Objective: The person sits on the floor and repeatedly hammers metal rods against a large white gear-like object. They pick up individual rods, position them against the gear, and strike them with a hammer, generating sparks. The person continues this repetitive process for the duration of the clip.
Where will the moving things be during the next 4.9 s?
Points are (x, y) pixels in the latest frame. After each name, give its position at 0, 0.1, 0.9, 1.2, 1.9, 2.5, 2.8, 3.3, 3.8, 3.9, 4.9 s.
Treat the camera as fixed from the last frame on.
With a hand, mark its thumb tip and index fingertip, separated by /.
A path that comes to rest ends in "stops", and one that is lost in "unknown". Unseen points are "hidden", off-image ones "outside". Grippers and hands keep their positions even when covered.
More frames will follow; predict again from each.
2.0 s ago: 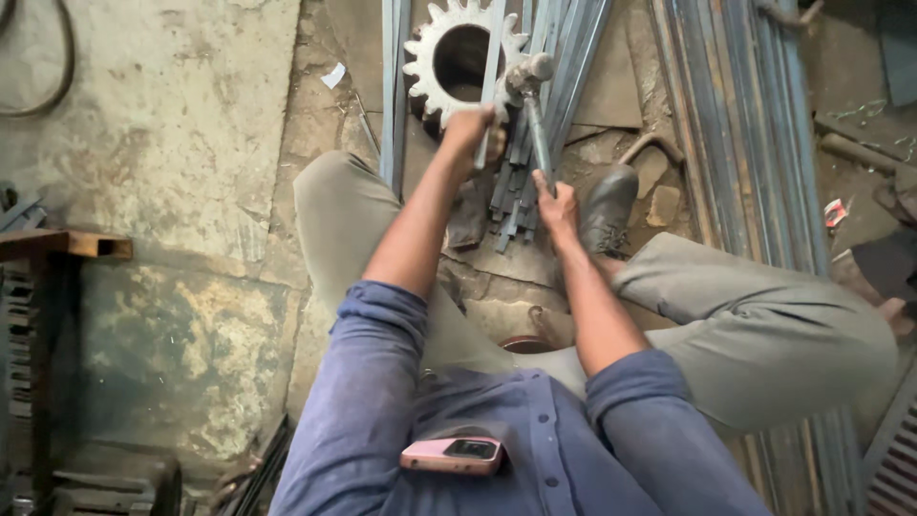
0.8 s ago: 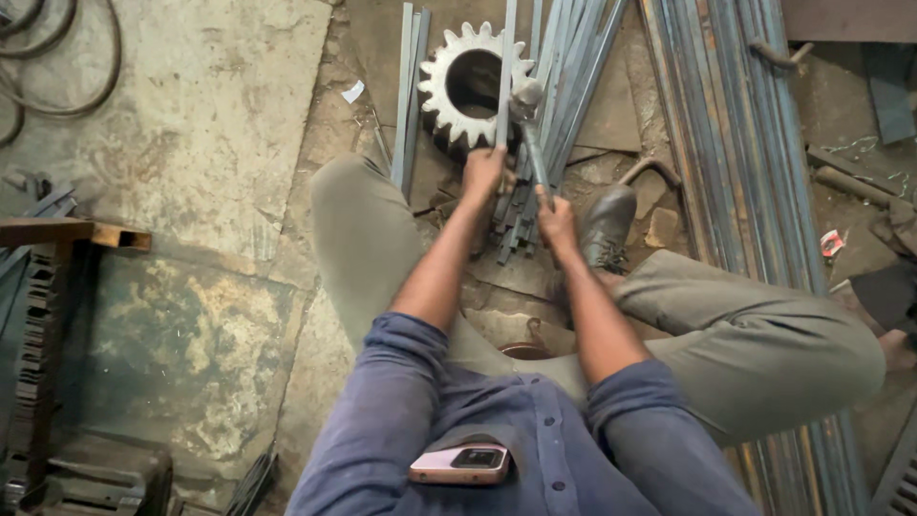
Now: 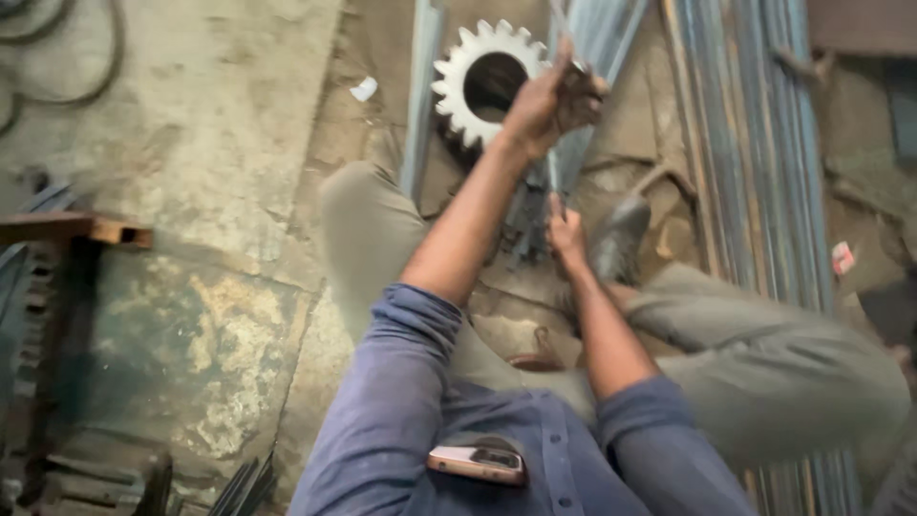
ball-peen hammer with metal handle: (553, 165) (555, 166) (581, 135) (651, 85) (563, 159) (563, 159) (560, 166) stops
flat grey steel strip: (563, 36) (556, 39) (521, 100) (516, 113) (522, 126) (532, 77) (543, 74) (559, 72) (566, 69) (559, 66) hidden
left hand: (562, 51)/(587, 76) (554, 60)/(580, 82) (498, 197)/(494, 188) (494, 216)/(490, 214) (500, 238)/(496, 233) (530, 125)/(539, 126) (536, 112)/(563, 108) (548, 94)/(579, 97) (539, 69)/(564, 80) (539, 61)/(565, 72) (533, 56)/(560, 60)
right hand: (555, 199)/(552, 227) (557, 203)/(552, 231) (585, 166)/(574, 197) (640, 133)/(620, 150) (548, 206)/(562, 215) (551, 211)/(564, 218) stops

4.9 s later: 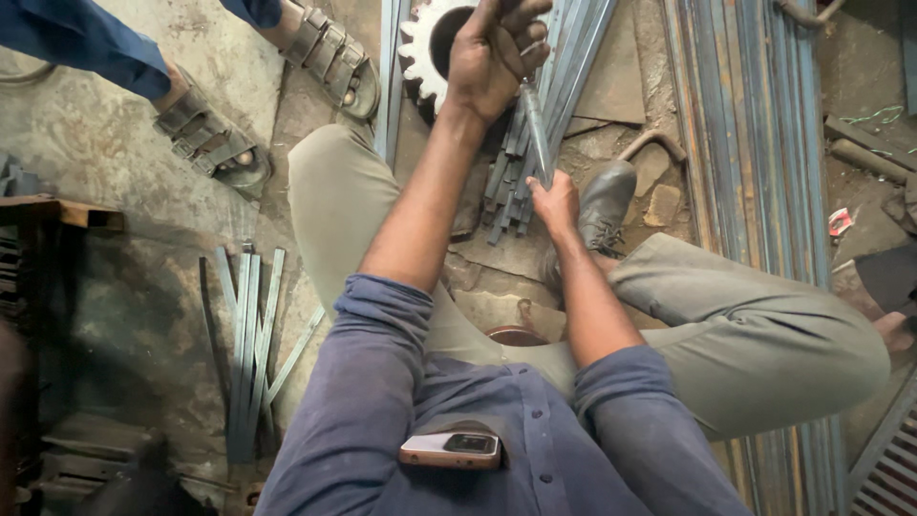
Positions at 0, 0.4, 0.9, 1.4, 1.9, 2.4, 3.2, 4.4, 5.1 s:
ball-peen hammer with metal handle: (534, 123) (534, 124) (554, 103) (523, 105) (540, 120) (533, 131) (534, 135) (553, 105) (542, 111)
flat grey steel strip: hidden hidden (488, 47) (487, 63) (512, 39) hidden hidden (499, 66) (497, 58)
left hand: outside outside/(518, 13) (488, 110)/(496, 127) (486, 122)/(491, 142) (505, 77)/(523, 99) (521, 23)/(540, 38) (522, 23)/(554, 21) (493, 112)/(506, 130) (486, 120)/(492, 148)
right hand: (529, 178)/(540, 181) (526, 178)/(538, 187) (554, 147)/(548, 180) (530, 150)/(545, 160) (534, 181)/(547, 179) (529, 185)/(543, 183) (529, 187)/(538, 185) (535, 171)/(547, 177) (536, 172)/(548, 166)

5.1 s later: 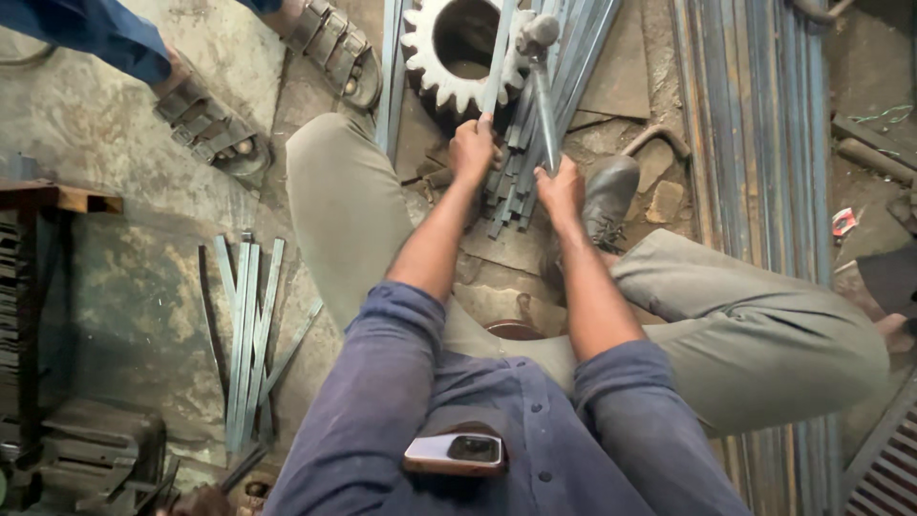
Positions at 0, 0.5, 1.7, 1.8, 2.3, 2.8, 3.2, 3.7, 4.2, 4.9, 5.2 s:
ball-peen hammer with metal handle: (545, 105) (545, 119) (541, 117) (541, 115) (538, 110) (600, 74) (564, 80) (593, 144) (580, 144) stops
flat grey steel strip: (499, 50) (526, 18) (510, 33) (506, 45) (503, 50) (498, 51) (499, 50) hidden hidden hidden hidden
left hand: (487, 113)/(493, 141) (525, 33)/(547, 42) (514, 52)/(534, 67) (499, 82)/(511, 98) (498, 116)/(488, 118) (487, 119)/(484, 158) (487, 122)/(484, 156) (517, 134)/(504, 79) (420, 145)/(374, 149) (404, 166)/(381, 158) (398, 166)/(384, 161)
right hand: (538, 167)/(550, 160) (538, 176)/(548, 169) (533, 177)/(544, 173) (532, 177)/(543, 172) (524, 178)/(534, 179) (553, 106)/(560, 114) (536, 150)/(545, 152) (555, 191)/(561, 193) (547, 192)/(557, 193) stops

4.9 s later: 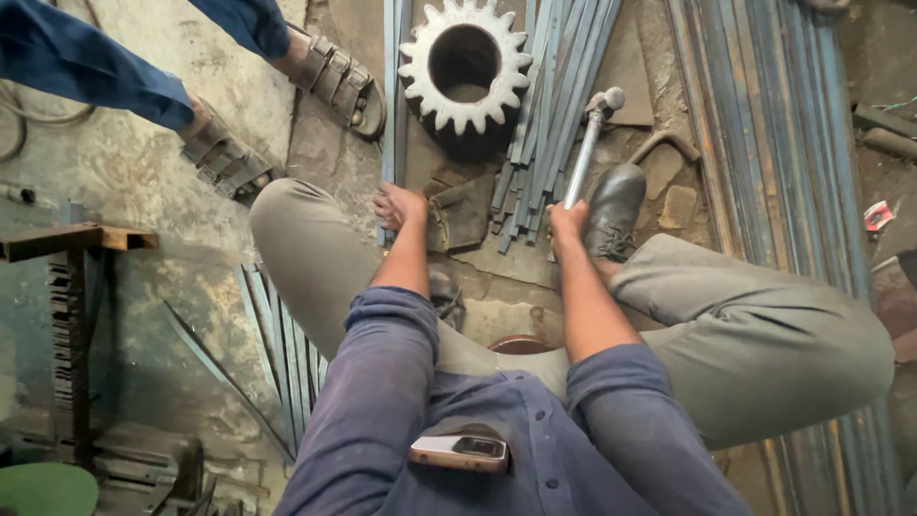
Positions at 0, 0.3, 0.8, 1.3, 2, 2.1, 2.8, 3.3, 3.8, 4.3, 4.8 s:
ball-peen hammer with metal handle: (585, 158) (584, 158) (584, 161) (582, 162) (580, 159) (582, 159) (580, 166) (577, 170) (583, 166) (606, 94) (525, 103)
flat grey steel strip: (400, 100) (395, 100) (397, 94) (392, 57) (472, 61) (482, 39) (515, 5) (515, 1) (481, 72) (481, 63) (479, 105)
left hand: (411, 193)/(388, 188) (406, 194)/(392, 190) (393, 185)/(388, 185) (395, 123)/(396, 139) (470, 110)/(482, 101) (477, 83)/(497, 79) (518, 34)/(541, 48) (519, 34)/(538, 43) (472, 156)/(477, 167) (471, 134)/(478, 151) (471, 184)/(476, 199)
right hand: (551, 206)/(560, 205) (551, 207)/(558, 208) (551, 208)/(558, 211) (549, 210)/(559, 210) (548, 208)/(556, 210) (550, 209)/(557, 210) (552, 208)/(559, 212) (551, 193)/(559, 205) (572, 176)/(564, 195) (602, 136)/(578, 149) (528, 137)/(529, 155)

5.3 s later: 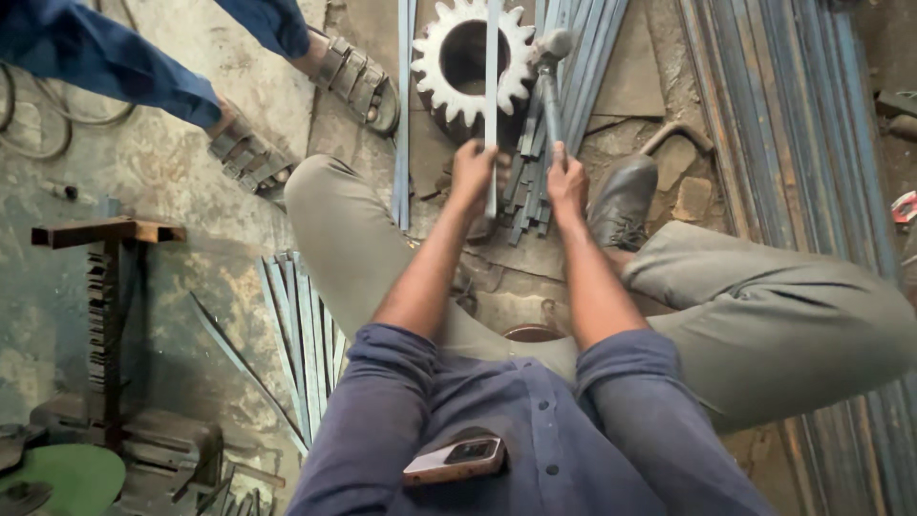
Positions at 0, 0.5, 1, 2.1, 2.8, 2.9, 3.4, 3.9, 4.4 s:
ball-peen hammer with metal handle: (552, 107) (562, 113) (558, 112) (590, 72) (572, 74) (562, 72) (595, 9) (536, 50) (538, 91)
flat grey steel strip: (491, 93) (523, 14) (520, 7) (498, 63) (505, 82) (504, 82) (496, 117) (498, 115) (494, 109)
left hand: (494, 144)/(499, 144) (524, 39)/(556, 38) (515, 26)/(536, 30) (494, 133)/(502, 155) (496, 171)/(502, 191) (495, 177)/(502, 200) (489, 207)/(498, 236) (487, 206)/(496, 234) (494, 195)/(491, 211)
right hand: (561, 143)/(557, 164) (565, 149)/(565, 165) (564, 149)/(565, 161) (585, 115)/(571, 127) (569, 104)/(568, 122) (562, 105)/(568, 120) (601, 27)/(574, 51) (529, 105)/(549, 94) (540, 156)/(559, 137)

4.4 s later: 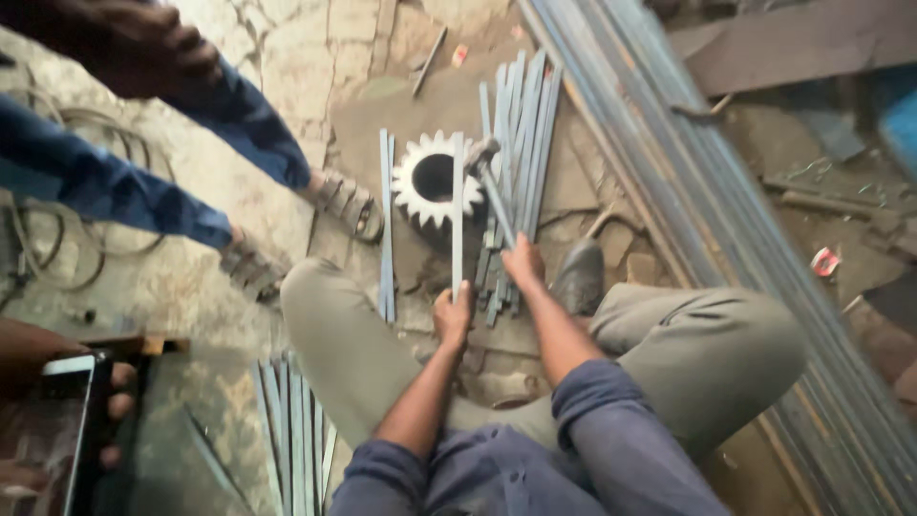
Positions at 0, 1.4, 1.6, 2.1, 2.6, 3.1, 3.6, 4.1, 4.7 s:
ball-peen hammer with metal handle: (496, 201) (506, 198) (506, 201) (508, 202) (506, 215) (499, 214) (492, 209) (527, 215) (543, 232)
flat grey steel strip: (458, 215) (427, 227) (429, 221) (465, 191) (485, 177) (452, 182) (439, 162) (418, 208) (400, 172)
left hand: (465, 283)/(465, 298) (421, 235)/(439, 218) (430, 213)/(450, 211) (475, 182)/(486, 203) (496, 165)/(505, 189) (456, 174)/(466, 198) (441, 162)/(450, 184) (373, 159)/(391, 173) (409, 147)/(420, 171)
right hand: (503, 251)/(518, 235) (510, 244)/(525, 227) (510, 246)/(526, 226) (511, 247)/(527, 229) (508, 250)/(521, 236) (497, 258)/(514, 246) (477, 254)/(486, 251) (505, 242)/(518, 241) (512, 234)/(504, 250)

